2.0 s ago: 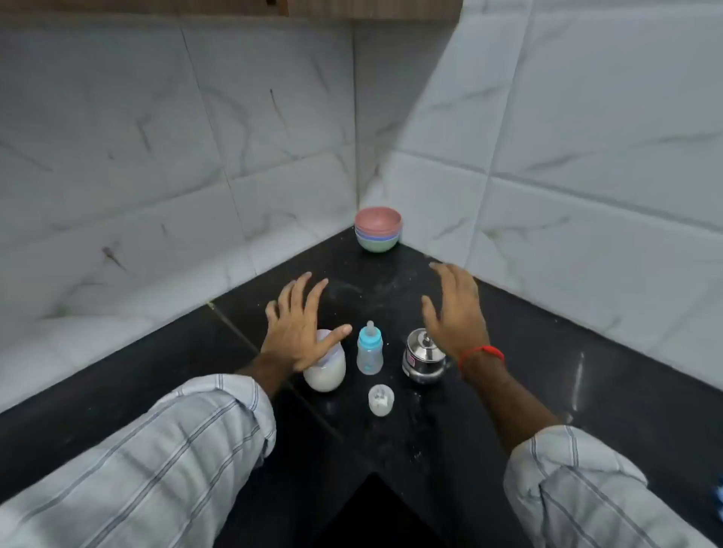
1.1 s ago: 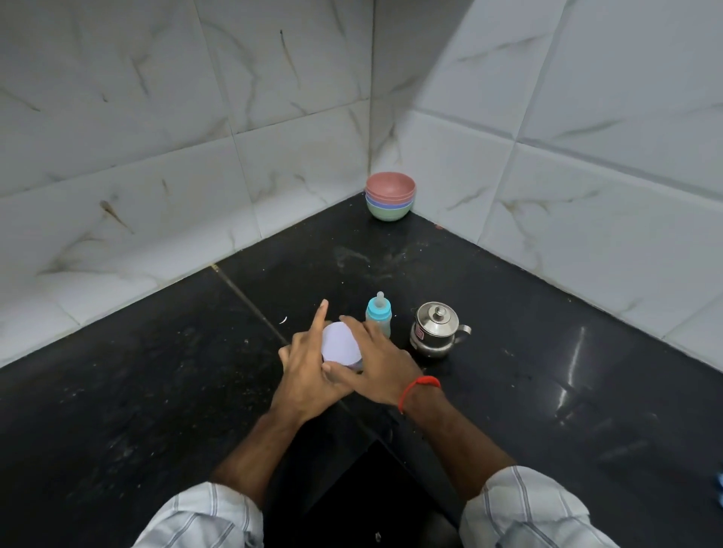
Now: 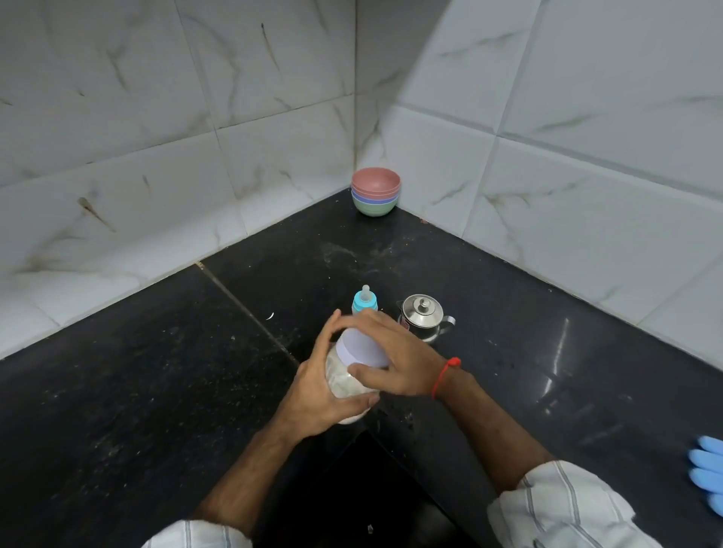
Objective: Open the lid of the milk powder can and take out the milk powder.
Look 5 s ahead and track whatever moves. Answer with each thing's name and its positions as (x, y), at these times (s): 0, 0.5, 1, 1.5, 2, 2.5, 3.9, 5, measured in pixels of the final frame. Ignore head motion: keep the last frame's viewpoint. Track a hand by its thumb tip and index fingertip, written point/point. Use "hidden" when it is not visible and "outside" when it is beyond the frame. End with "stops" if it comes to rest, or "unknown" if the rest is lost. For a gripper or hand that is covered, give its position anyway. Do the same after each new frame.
clear jar of milk powder: (348, 384) (343, 375) (346, 385) (343, 381) (269, 348) (313, 358) (345, 365) (296, 344)
round lavender jar lid: (363, 349) (358, 349) (367, 366) (368, 365) (334, 410) (322, 402) stops
small pale green scoop: hidden hidden hidden hidden (269, 329) (269, 329) (363, 347) (380, 355)
left hand: (377, 400)/(340, 313) (374, 404)/(329, 305) (375, 416)/(345, 317) (368, 423)/(343, 321) (306, 365)/(241, 312) (342, 389)/(287, 312) (371, 399)/(323, 317) (329, 357)/(268, 313)
right hand: (353, 365)/(335, 322) (345, 377)/(335, 314) (372, 395)/(336, 355) (371, 395)/(346, 351) (329, 435)/(348, 418) (371, 336)/(370, 326) (384, 347)/(384, 350) (395, 362)/(399, 368)

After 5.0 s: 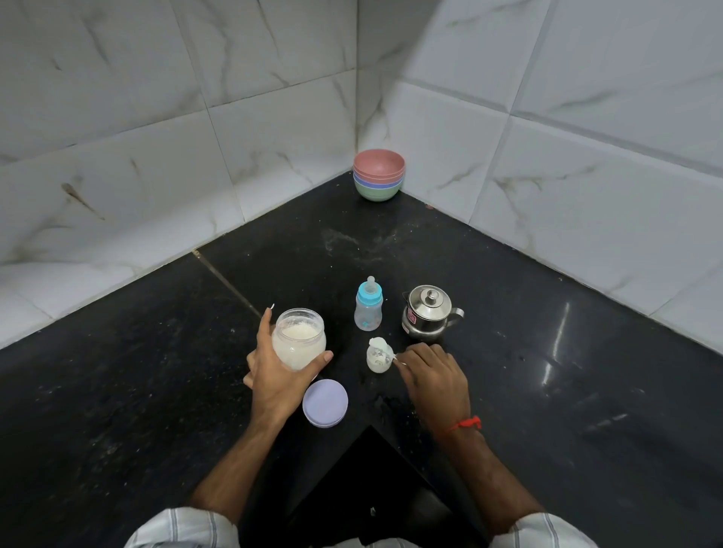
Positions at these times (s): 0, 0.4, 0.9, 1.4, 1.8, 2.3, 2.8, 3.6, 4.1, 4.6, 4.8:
clear jar of milk powder: (298, 340) (300, 341) (304, 345) (307, 347) (335, 356) (343, 357) (309, 340) (311, 345) (310, 346) (314, 336) (301, 333)
small pale green scoop: (385, 349) (387, 355) (389, 355) (389, 356) (360, 346) (357, 344) (393, 338) (375, 335) (324, 320) (296, 318) (296, 318)
left hand: (333, 353)/(268, 307) (334, 354)/(270, 308) (336, 359)/(276, 312) (339, 362)/(278, 312) (356, 386)/(315, 309) (364, 388)/(323, 306) (338, 358)/(275, 299) (340, 366)/(279, 304) (339, 369)/(279, 306) (342, 358)/(287, 299) (331, 350)/(288, 314)
right hand: (401, 357)/(406, 363) (403, 366)/(407, 372) (404, 366)/(407, 368) (403, 366)/(404, 368) (376, 348)/(377, 348) (375, 344)/(378, 348) (408, 348)/(409, 354) (393, 347)/(393, 346) (349, 328)/(349, 335) (334, 324)/(349, 315) (371, 315)/(377, 311)

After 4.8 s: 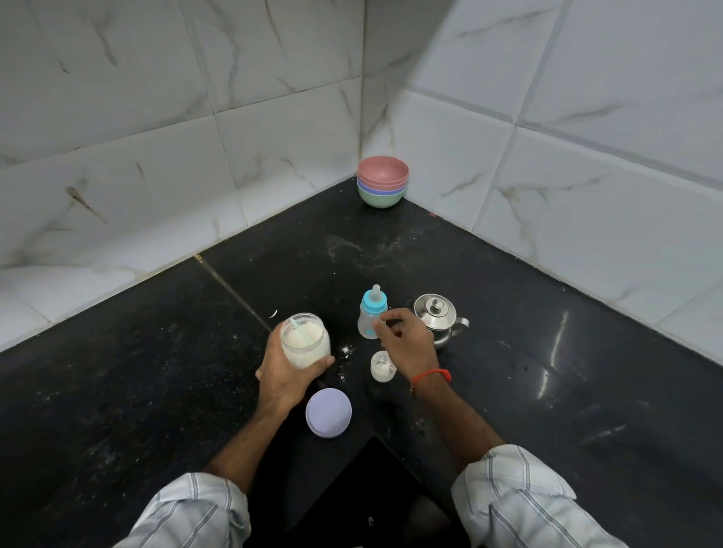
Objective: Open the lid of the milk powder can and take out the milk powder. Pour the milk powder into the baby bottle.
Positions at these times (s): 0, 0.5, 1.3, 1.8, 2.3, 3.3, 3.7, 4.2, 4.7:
small clear cup-shaped bottle cap: (383, 366) (383, 366) (383, 366) (383, 366) (383, 366) (383, 366) (385, 364) (395, 353) (399, 351)
translucent baby bottle: (369, 323) (369, 324) (370, 379) (368, 385) (374, 391) (347, 394) (338, 392) (368, 389) (376, 385)
turquoise bottle ring with teat: (374, 301) (374, 301) (385, 352) (387, 358) (403, 358) (418, 382) (414, 386) (408, 393) (408, 393)
left hand: (336, 359)/(292, 321) (339, 364)/(264, 318) (394, 395)/(376, 348) (387, 405)/(363, 318) (388, 418)/(368, 327) (370, 415)/(341, 339) (357, 410)/(337, 367) (386, 407)/(363, 368) (393, 402)/(375, 362)
right hand: (376, 324)/(382, 320) (363, 318)/(381, 287) (371, 369)/(379, 338) (379, 383)/(392, 309) (390, 383)/(403, 327) (389, 387)/(409, 343) (379, 378)/(386, 347) (400, 360)/(386, 330) (404, 375)/(383, 330)

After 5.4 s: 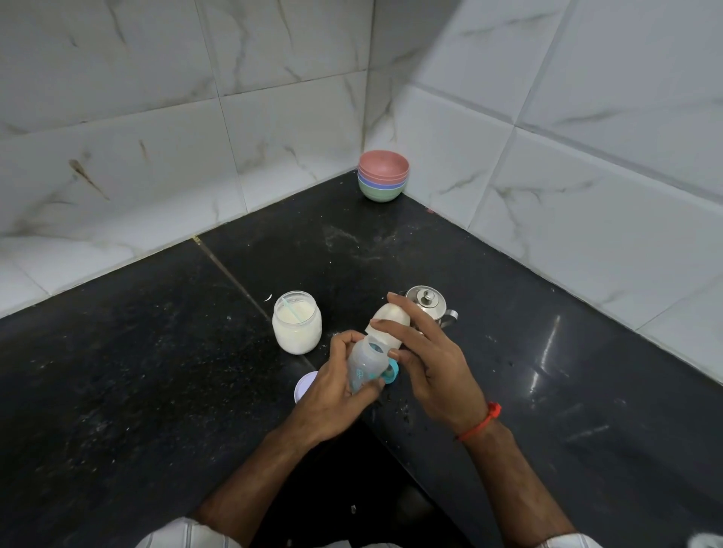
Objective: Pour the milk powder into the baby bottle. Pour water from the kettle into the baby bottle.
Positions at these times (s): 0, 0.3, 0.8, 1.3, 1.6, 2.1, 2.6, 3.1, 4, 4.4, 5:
small clear cup-shaped bottle cap: (387, 327) (389, 322) (387, 321) (390, 321) (395, 322) (390, 326) (389, 324) (390, 319) (416, 327) (415, 374) (414, 385)
translucent baby bottle: (367, 364) (369, 361) (369, 360) (370, 361) (372, 361) (372, 364) (372, 363) (374, 359) (367, 367) (355, 370) (351, 360)
left hand: (381, 379)/(366, 340) (381, 377)/(367, 337) (385, 371)/(367, 332) (386, 375)/(369, 335) (385, 375)/(369, 337) (383, 381)/(368, 343) (384, 378)/(368, 340) (384, 375)/(369, 336) (383, 382)/(365, 344) (373, 387)/(352, 346) (366, 375)/(352, 338)
right hand: (398, 344)/(378, 317) (400, 345)/(380, 323) (401, 341)/(380, 321) (404, 344)/(384, 322) (409, 342)/(387, 328) (395, 347)/(387, 311) (402, 344)/(381, 329) (400, 341)/(385, 321) (405, 347)/(424, 308) (402, 384)/(420, 373) (398, 394)/(424, 374)

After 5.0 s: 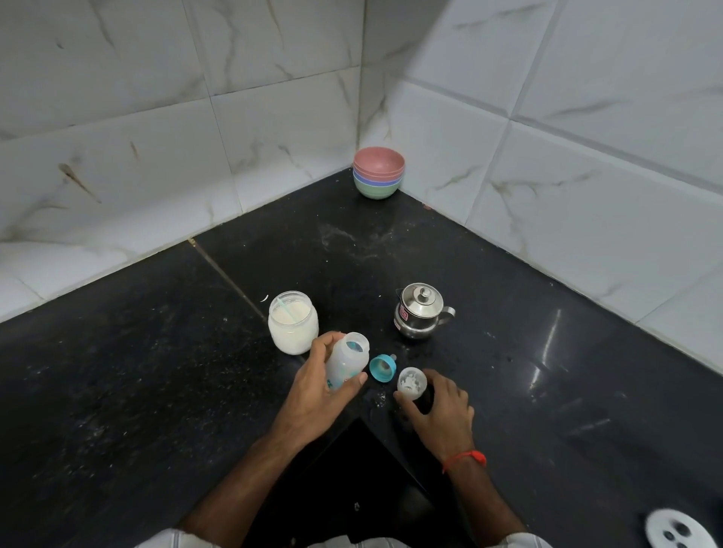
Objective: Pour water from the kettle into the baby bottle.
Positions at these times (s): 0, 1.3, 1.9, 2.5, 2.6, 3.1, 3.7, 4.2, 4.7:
translucent baby bottle: (347, 360) (355, 344) (375, 360) (376, 374) stops
small steel kettle: (419, 310) (439, 290) (436, 313) (429, 339) (429, 339) (435, 331) (439, 320) (438, 314) (437, 314)
left hand: (362, 375)/(347, 338) (373, 358)/(356, 321) (389, 376)/(376, 337) (393, 393)/(378, 349) (393, 394)/(378, 349) stops
right hand: (396, 393)/(422, 373) (465, 291)/(464, 295) (446, 295)/(449, 292) (430, 315)/(433, 309) (430, 314)/(433, 309) (436, 309)/(440, 302) (439, 302)/(445, 294) stops

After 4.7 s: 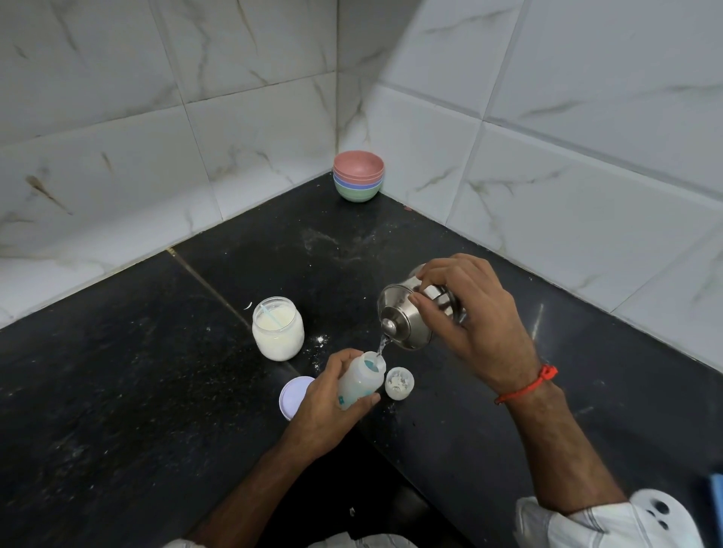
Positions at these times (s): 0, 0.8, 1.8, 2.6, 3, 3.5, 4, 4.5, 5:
round lavender jar lid: (294, 398) (294, 398) (294, 398) (324, 371) (350, 350) (344, 376) (291, 405) (292, 399) (292, 392)
translucent baby bottle: (361, 379) (352, 371) (302, 360) (278, 372) (333, 379) (286, 373) (263, 376) (312, 369) (350, 375)
turquoise bottle ring with teat: (373, 368) (373, 368) (373, 368) (373, 368) (373, 368) (373, 368) (373, 368) (371, 371) (367, 336)
small steel kettle: (417, 311) (417, 325) stops
left hand: (378, 396)/(361, 355) (368, 387)/(350, 350) (325, 372)/(295, 337) (302, 384)/(267, 350) (355, 392)/(330, 350) (312, 381)/(276, 348) (290, 384)/(252, 353) (336, 382)/(307, 347) (370, 389)/(347, 351)
right hand: (417, 298)/(423, 289) (444, 302)/(449, 312) (447, 312)/(458, 304) (317, 389)/(322, 335) (343, 361)/(365, 343) (334, 399)/(341, 347) (291, 430)/(287, 369) (371, 358)/(380, 352) (363, 342)/(362, 329)

